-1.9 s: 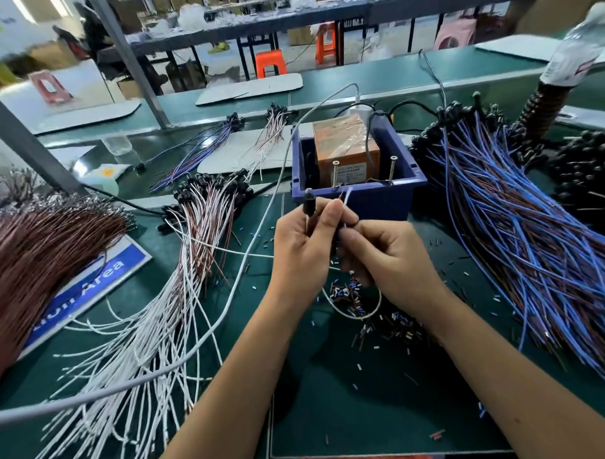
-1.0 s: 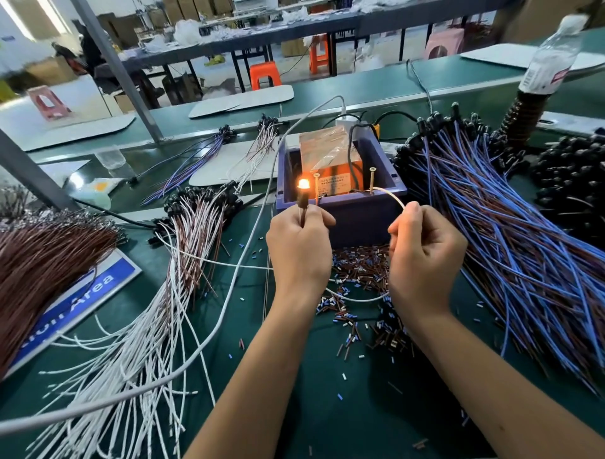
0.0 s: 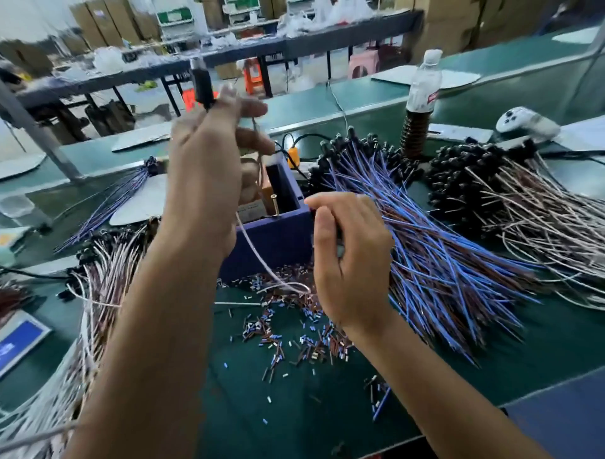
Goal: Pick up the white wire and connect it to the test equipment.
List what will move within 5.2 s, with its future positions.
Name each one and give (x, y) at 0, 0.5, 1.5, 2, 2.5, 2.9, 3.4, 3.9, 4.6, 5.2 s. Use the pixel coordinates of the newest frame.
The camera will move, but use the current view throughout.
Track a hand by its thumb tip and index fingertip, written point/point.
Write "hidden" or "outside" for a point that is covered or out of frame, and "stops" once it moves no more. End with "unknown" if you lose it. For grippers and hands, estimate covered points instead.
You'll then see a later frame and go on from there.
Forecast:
white wire with black indicator lamp: (269, 272) (488, 236) (585, 199) hidden hidden hidden hidden hidden hidden hidden
white wire with black indicator lamp: (232, 304) (232, 304) (232, 304) (232, 304) (98, 315) (112, 311) (195, 351) (258, 340) (310, 367) (233, 266)
left hand: (225, 95)/(267, 119) (554, 21)/(597, 30) (528, 170)/(529, 158) (313, 230)/(309, 244) (108, 273)/(101, 289) (86, 261)/(76, 289) (136, 277)/(119, 297) (182, 268)/(163, 292) (173, 242)/(185, 248) (251, 277)/(239, 272)
right hand: (330, 204)/(314, 206) (538, 122)/(538, 93) outside (308, 268)/(315, 268) (101, 318)/(126, 305) (173, 303)/(185, 314) (155, 313)/(170, 315) (195, 301)/(202, 313) (200, 259)/(213, 276) (247, 260)/(252, 265)

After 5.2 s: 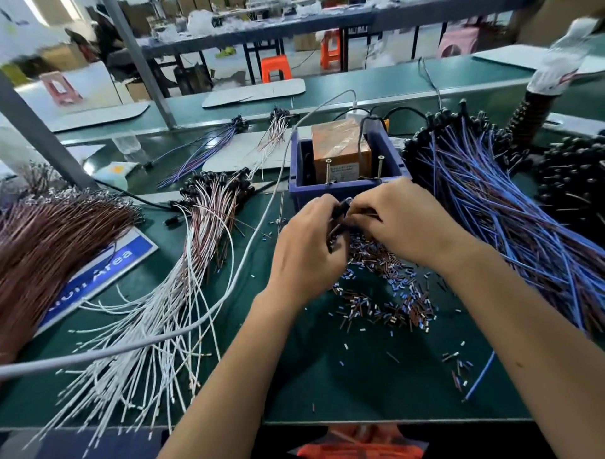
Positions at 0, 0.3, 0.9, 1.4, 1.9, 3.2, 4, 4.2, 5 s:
white wire with black indicator lamp: (340, 216) (344, 221) (364, 242) (352, 210) (353, 216) (321, 337) (356, 301) (360, 306) (378, 307)
left hand: (342, 234)/(335, 226) (345, 228)/(345, 233) (344, 244)/(342, 247) (322, 225)/(323, 229) (316, 216)/(328, 220) (337, 223)/(350, 238) (315, 186)/(312, 194) (317, 186)/(321, 194) (328, 177)/(336, 188)
right hand: (343, 216)/(346, 222) (349, 219)/(357, 223) (373, 233)/(374, 240) (353, 213)/(360, 238) (412, 180)/(385, 219) (393, 195)/(389, 204) (394, 183)/(387, 197) (388, 184)/(379, 199) (410, 176)/(395, 196)

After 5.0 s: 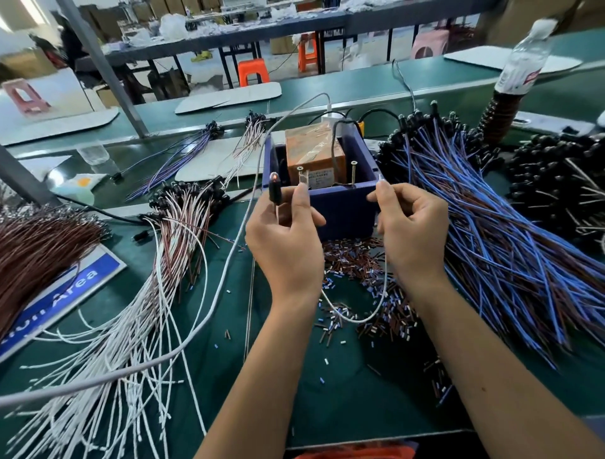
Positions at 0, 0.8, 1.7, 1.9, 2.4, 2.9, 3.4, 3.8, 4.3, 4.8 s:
white wire with black indicator lamp: (354, 321) outside hidden hidden hidden hidden hidden hidden hidden hidden
white wire with black indicator lamp: hidden hidden hidden hidden (206, 298) (209, 241) (231, 173) (285, 170) (290, 256) (293, 247)
left hand: (299, 186)/(308, 196) outside outside (496, 264)/(482, 284) (196, 237)/(194, 242) (186, 219)/(182, 214) (230, 167)/(222, 167) (225, 116)/(221, 112) (246, 238)/(225, 222) (228, 200)/(234, 205)
right hand: (382, 180)/(369, 201) outside outside (489, 187)/(500, 200) (207, 255)/(220, 241) (210, 240)/(216, 250) (230, 160)/(235, 170) (301, 185)/(302, 199) (310, 248)/(314, 254) (306, 241)/(308, 243)

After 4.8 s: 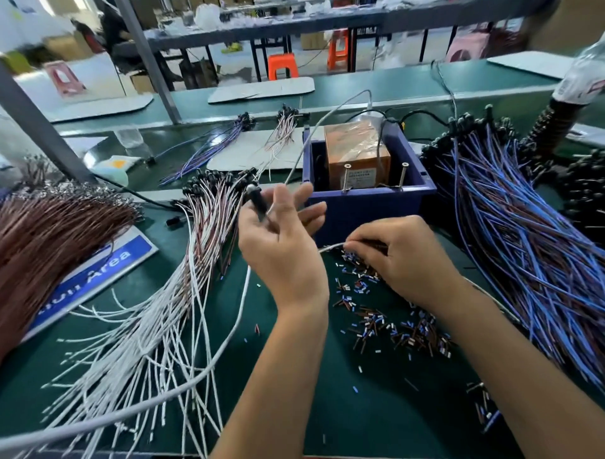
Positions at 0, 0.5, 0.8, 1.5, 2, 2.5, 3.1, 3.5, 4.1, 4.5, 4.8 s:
white wire with black indicator lamp: (333, 247) (398, 242) (377, 251) (378, 248) (380, 250) (377, 252) (381, 227) (377, 219) (368, 261) (375, 309) (372, 285)
left hand: (273, 193)/(277, 198) (368, 256)/(365, 255) (361, 252)/(362, 260) (366, 251)/(368, 259) (366, 255)/(366, 269) (364, 254)/(365, 269) (326, 230)/(334, 229) (319, 224)/(324, 237) (369, 229)/(374, 239) (383, 247)/(387, 262) (359, 227)/(368, 238)
right hand: (345, 242)/(346, 244) (377, 241)/(380, 240) (385, 254)/(386, 249) (389, 250)/(390, 253) (386, 253)/(386, 248) (388, 246)/(391, 250) (427, 228)/(415, 237) (432, 223)/(404, 231) (373, 252)/(369, 282) (382, 228)/(379, 249) (396, 213)/(393, 224)

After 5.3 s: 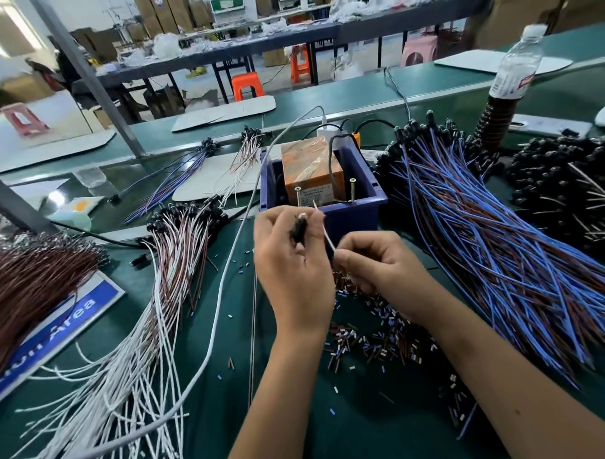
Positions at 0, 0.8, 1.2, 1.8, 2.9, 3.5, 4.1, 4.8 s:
white wire with black indicator lamp: (329, 241) (348, 255) (358, 244) outside outside hidden hidden hidden
left hand: (311, 212)/(317, 221) (291, 219)/(306, 235) (295, 206)/(314, 219) outside outside (267, 318)/(268, 334) (187, 225)/(175, 225) (189, 227)/(184, 219)
right hand: (335, 253)/(339, 271) (387, 238)/(392, 258) (399, 224)/(397, 249) outside outside (290, 281)/(295, 294) (229, 271)/(227, 271) (228, 275)/(230, 274)

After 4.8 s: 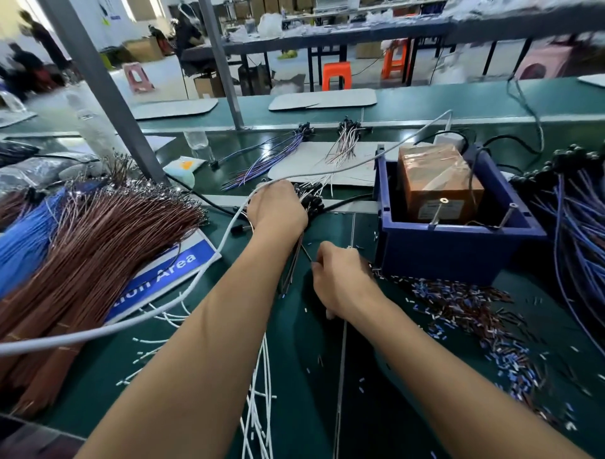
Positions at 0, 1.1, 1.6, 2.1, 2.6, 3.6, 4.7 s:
white wire with black indicator lamp: (306, 253) (388, 125) (444, 251) (465, 272) (488, 297) (465, 287) (475, 272)
left hand: (292, 209)/(287, 200) (396, 128)/(409, 166) (364, 210)/(363, 217) (395, 220)/(403, 244) (387, 270)/(414, 296) (442, 288)/(447, 298) (407, 260)/(414, 268)
right hand: (323, 267)/(322, 266) (344, 235)/(312, 245) (480, 242)/(473, 277) (500, 266)/(496, 273) (508, 274)/(515, 287) (478, 284)/(476, 282) (555, 282)/(546, 296)

